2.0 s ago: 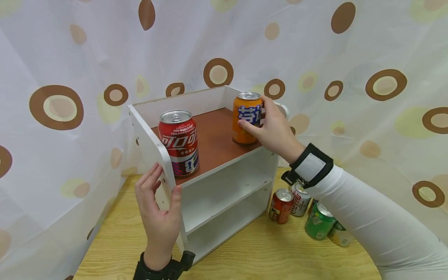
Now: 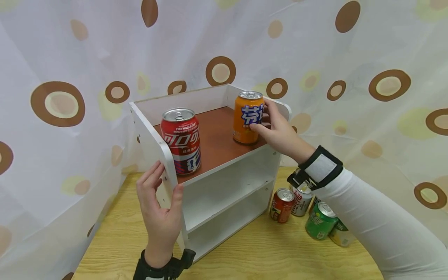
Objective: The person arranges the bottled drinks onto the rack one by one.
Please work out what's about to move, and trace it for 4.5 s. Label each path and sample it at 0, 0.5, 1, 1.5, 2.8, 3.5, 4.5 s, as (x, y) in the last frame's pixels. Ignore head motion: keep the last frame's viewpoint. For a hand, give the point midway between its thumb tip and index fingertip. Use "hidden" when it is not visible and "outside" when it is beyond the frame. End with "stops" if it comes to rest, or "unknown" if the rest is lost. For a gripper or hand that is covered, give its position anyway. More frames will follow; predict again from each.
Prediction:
orange Fanta can: (248, 118) (247, 118) (242, 122) (237, 124) (219, 130) (214, 132) (213, 132)
right hand: (258, 112) (258, 113) (252, 117) (248, 120) (231, 126) (225, 128) (227, 128)

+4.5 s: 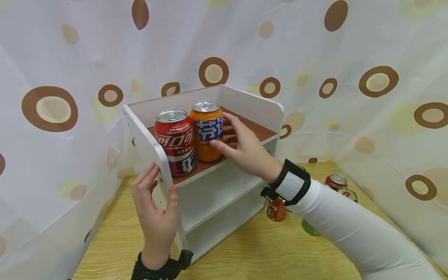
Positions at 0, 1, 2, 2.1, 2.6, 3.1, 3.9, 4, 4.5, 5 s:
green Sprite can: (310, 227) (310, 227) (310, 227) (310, 227) (310, 227) (315, 212) stops
right hand: (221, 128) (286, 149) (316, 191) (316, 193) (315, 200) (313, 202) (312, 204) stops

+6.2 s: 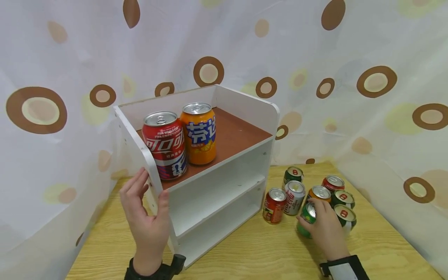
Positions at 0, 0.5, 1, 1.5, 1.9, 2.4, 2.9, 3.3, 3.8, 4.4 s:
green Sprite can: (307, 220) (313, 209) (313, 187) (306, 169) (300, 153) (288, 137) (274, 131) (272, 128) (264, 122) (254, 121)
right hand: (306, 207) (312, 194) (310, 171) (302, 153) (296, 137) (282, 124) (268, 117) (265, 114) (257, 107) (247, 108)

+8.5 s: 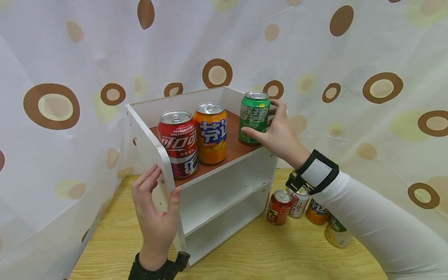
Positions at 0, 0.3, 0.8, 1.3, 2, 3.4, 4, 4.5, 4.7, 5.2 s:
green Sprite can: (253, 118) (254, 118) (255, 118) (250, 118) (248, 118) (248, 118) (248, 118) (248, 119) (244, 120) (240, 123)
right hand: (261, 115) (261, 115) (260, 117) (255, 118) (256, 119) (256, 124) (256, 124) (254, 125) (251, 126) (247, 130)

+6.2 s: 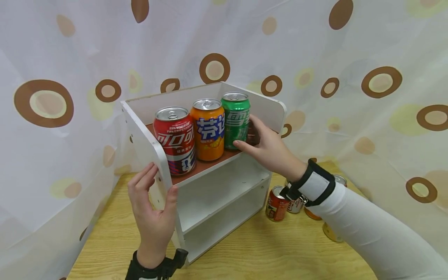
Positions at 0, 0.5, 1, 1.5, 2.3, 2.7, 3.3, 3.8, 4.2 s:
right hand: (242, 129) (268, 126) (299, 132) (323, 149) (342, 184) (343, 198) (342, 205) (342, 208) (343, 209)

